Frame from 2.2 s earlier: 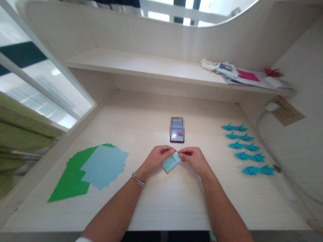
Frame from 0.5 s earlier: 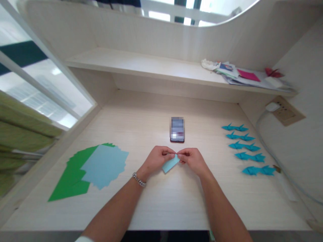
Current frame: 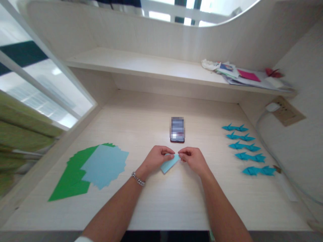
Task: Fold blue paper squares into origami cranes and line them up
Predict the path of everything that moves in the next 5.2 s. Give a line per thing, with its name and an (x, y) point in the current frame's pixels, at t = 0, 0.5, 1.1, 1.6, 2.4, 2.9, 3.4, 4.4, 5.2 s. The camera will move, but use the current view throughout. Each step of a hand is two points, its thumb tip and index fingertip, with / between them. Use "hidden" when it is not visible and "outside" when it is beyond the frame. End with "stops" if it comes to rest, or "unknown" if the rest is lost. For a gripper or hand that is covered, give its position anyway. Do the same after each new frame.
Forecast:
light blue folded paper: (170, 163) (169, 164) (169, 164) (170, 164) (171, 160) (172, 161) (169, 154) (170, 166) (174, 143)
left hand: (175, 157)/(175, 155) (174, 155)/(174, 156) (175, 156)/(175, 157) (174, 154)/(173, 158) (174, 152)/(174, 155) (175, 155)/(175, 157) (170, 148)/(169, 151) (174, 158)/(176, 161) (175, 150)/(174, 143)
right hand: (180, 155)/(178, 154) (182, 151)/(180, 152) (178, 155)/(178, 158) (176, 156)/(176, 158) (177, 153)/(177, 155) (177, 157)/(176, 158) (183, 152)/(182, 154) (178, 157)/(179, 159) (186, 145)/(186, 146)

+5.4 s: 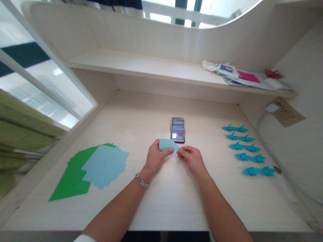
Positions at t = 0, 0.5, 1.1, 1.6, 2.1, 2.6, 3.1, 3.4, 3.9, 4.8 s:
light blue folded paper: (169, 145) (175, 151) (175, 155) (178, 155) (176, 157) (173, 159) (174, 162) (173, 161) (172, 161) (171, 159)
left hand: (174, 150)/(169, 143) (177, 155)/(175, 149) (177, 155)/(177, 152) (177, 153)/(177, 152) (175, 156)/(176, 152) (172, 153)/(173, 151) (174, 155)/(175, 153) (173, 150)/(174, 149) stops
right hand: (179, 150)/(179, 151) (179, 151)/(179, 152) (179, 152)/(180, 152) (176, 155)/(177, 153) (181, 152)/(180, 152) (182, 156)/(178, 152) (176, 157)/(175, 154) stops

